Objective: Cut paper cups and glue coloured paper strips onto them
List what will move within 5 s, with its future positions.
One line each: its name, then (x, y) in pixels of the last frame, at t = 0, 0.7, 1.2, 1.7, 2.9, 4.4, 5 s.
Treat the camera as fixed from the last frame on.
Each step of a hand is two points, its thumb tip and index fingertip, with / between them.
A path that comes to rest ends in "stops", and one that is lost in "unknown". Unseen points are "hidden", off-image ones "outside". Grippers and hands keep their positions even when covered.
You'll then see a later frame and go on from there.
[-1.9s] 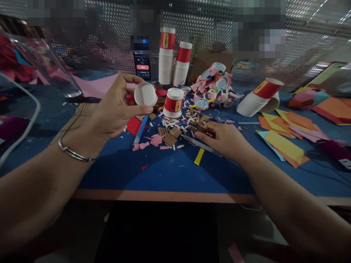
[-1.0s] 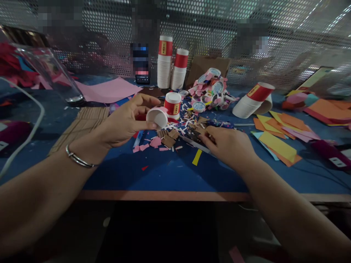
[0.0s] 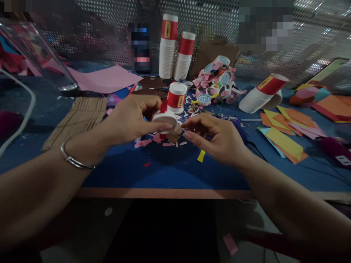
white paper cup base with red and pink tabs: (165, 121) (159, 113) (168, 127) (170, 134) (170, 136) (169, 129) (169, 131)
blue hot glue gun: (239, 129) (230, 122) (230, 111) (217, 117) (215, 117) (219, 115) (220, 115)
left hand: (176, 128)/(164, 122) (175, 118)/(166, 112) (172, 137)/(170, 129) (175, 142)/(172, 139) (177, 142)/(173, 140) (174, 136)/(163, 128) (174, 137)/(163, 129)
right hand: (184, 133)/(182, 129) (228, 129)/(238, 124) (233, 128)/(244, 120) (225, 131)/(236, 126) (224, 132)/(239, 137) (225, 134)/(241, 137) (226, 132)/(244, 139)

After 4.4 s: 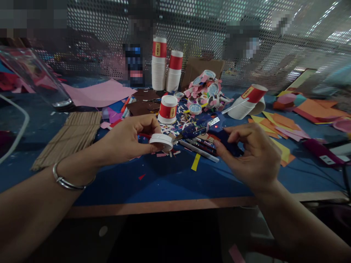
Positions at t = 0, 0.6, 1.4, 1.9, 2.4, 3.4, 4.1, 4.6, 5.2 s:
white paper cup base with red and pink tabs: (161, 142) (161, 143) (158, 134) (142, 116) (140, 113) (132, 109) (146, 132) (149, 134) (143, 126)
blue hot glue gun: (205, 127) (205, 127) (218, 122) (221, 127) (220, 130) stops
small pink paper piece: hidden hidden hidden hidden hidden (162, 139) (160, 135) (160, 133) (157, 132)
left hand: (166, 147)/(155, 140) (166, 149)/(156, 141) (165, 142)/(152, 132) (144, 119)/(138, 111) (138, 119)/(133, 108) (134, 111)/(133, 105) (150, 133)/(154, 128) (152, 137)/(155, 131) (146, 128)/(146, 122)
right hand: (214, 143)/(228, 145) (215, 141)/(230, 147) (222, 134)/(235, 134) (222, 133)/(233, 132) (164, 149)/(163, 149) (162, 141)/(162, 142) (157, 136)/(163, 134) (155, 144)/(164, 137) (157, 139)/(164, 131)

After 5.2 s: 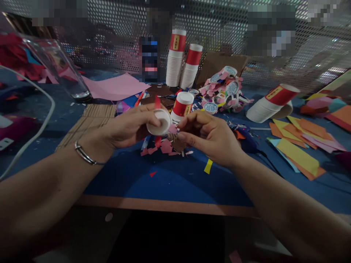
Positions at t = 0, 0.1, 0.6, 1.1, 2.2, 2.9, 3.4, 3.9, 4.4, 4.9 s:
white paper cup base with red and pink tabs: (159, 122) (149, 110) (149, 107) (155, 124) (163, 146) (163, 147) (170, 142) (169, 125) (165, 114) (187, 140)
small pink paper piece: (173, 129) (164, 115) (162, 112) (165, 133) hidden hidden hidden hidden hidden hidden
small pink paper piece: hidden hidden (165, 146) (175, 136) (175, 144) (175, 145) (178, 131) hidden hidden hidden
left hand: (162, 125)/(162, 118) (152, 113)/(154, 107) (150, 110)/(152, 103) (153, 124)/(158, 115) (162, 148)/(168, 148) (164, 149)/(170, 149) (173, 146)/(169, 136) (175, 126)/(163, 119) (172, 116)/(164, 112) (175, 159)/(183, 159)
right hand: (174, 137)/(180, 129) (176, 133)/(179, 124) (170, 151)/(168, 153) (177, 138)/(181, 137) (171, 149)/(178, 144) (170, 151)/(179, 145) (175, 134)/(178, 127) (185, 117)/(184, 119) (181, 122)/(186, 128) (192, 123)/(195, 126)

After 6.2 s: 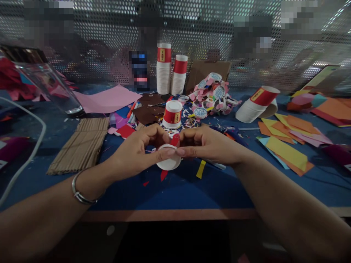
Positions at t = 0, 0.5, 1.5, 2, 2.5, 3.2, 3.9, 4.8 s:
white paper cup base with red and pink tabs: (168, 158) (176, 173) (173, 175) (175, 173) (182, 174) (182, 174) (176, 178) (178, 177)
small pink paper piece: hidden (164, 185) (165, 189) (165, 185) hidden hidden (171, 194) hidden
left hand: (178, 155)/(167, 145) (179, 169)/(175, 161) (173, 174)/(172, 158) (178, 160)/(173, 148) (177, 164)/(173, 159) (184, 163)/(177, 152) (176, 170)/(176, 160) (180, 186)/(183, 180)
right hand: (174, 157)/(177, 153) (177, 169)/(182, 167) (188, 154)/(188, 155) (209, 168)/(207, 169) (190, 182)/(190, 180) (194, 177)/(197, 178) (212, 175)/(209, 174) (219, 168)/(217, 165)

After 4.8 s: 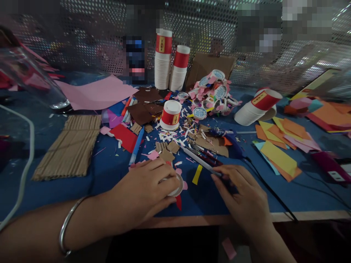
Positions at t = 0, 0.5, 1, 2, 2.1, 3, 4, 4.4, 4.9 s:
grey marker pen: (201, 161) (201, 161) (201, 161) (201, 161) (201, 161) (201, 161) (201, 161) (202, 169) (206, 171)
left hand: (176, 195)/(179, 188) (174, 197)/(176, 187) (174, 198)/(174, 188) (172, 197)/(176, 182) (172, 198)/(175, 183) (171, 188)/(172, 171) (170, 200)/(176, 176) stops
right hand: (215, 175)/(213, 171) (216, 174)/(213, 171) (216, 174)/(214, 171) (215, 173)/(215, 172) (215, 173)/(215, 171) (215, 174)/(215, 174) (213, 175)/(214, 174) (212, 175)/(213, 175) (225, 174)/(222, 174)

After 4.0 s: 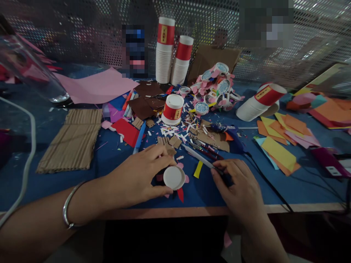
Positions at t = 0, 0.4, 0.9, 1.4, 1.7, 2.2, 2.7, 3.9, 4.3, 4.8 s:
white paper cup base with red and pink tabs: (174, 178) (174, 177) (174, 178) (180, 166) (181, 172) stops
grey marker pen: (203, 160) (204, 162) (209, 164) (203, 166) (201, 173) (197, 192) (224, 186) (203, 183) (210, 182) (201, 172)
left hand: (172, 192)/(177, 169) (172, 192)/(177, 169) (173, 193)/(177, 169) (172, 178)/(179, 167) (178, 170)/(184, 153) (176, 166)/(184, 165) (185, 191)/(182, 152) (183, 183)/(183, 161) stops
right hand: (214, 169)/(215, 168) (213, 169)/(214, 169) (226, 168)/(223, 168) (224, 169)/(224, 169) (220, 171)/(219, 171) (193, 193)/(193, 183) (224, 183)/(225, 185) (198, 179)/(198, 181) (206, 179)/(208, 180) (195, 160)/(203, 173)

